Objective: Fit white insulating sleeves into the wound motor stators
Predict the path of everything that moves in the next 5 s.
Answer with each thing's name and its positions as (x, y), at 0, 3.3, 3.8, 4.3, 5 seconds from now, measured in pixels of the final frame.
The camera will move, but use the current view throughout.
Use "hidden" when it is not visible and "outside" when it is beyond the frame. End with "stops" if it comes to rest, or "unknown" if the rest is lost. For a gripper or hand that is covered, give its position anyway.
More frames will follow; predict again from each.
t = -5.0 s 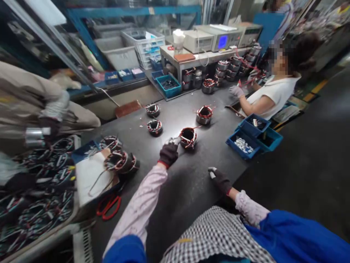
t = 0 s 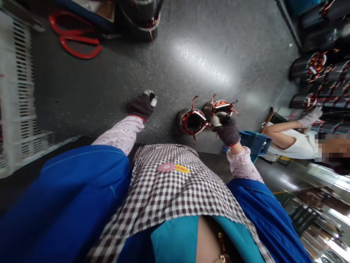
copper-wound motor stator: hidden (240, 83) (250, 117) (242, 119) (242, 119)

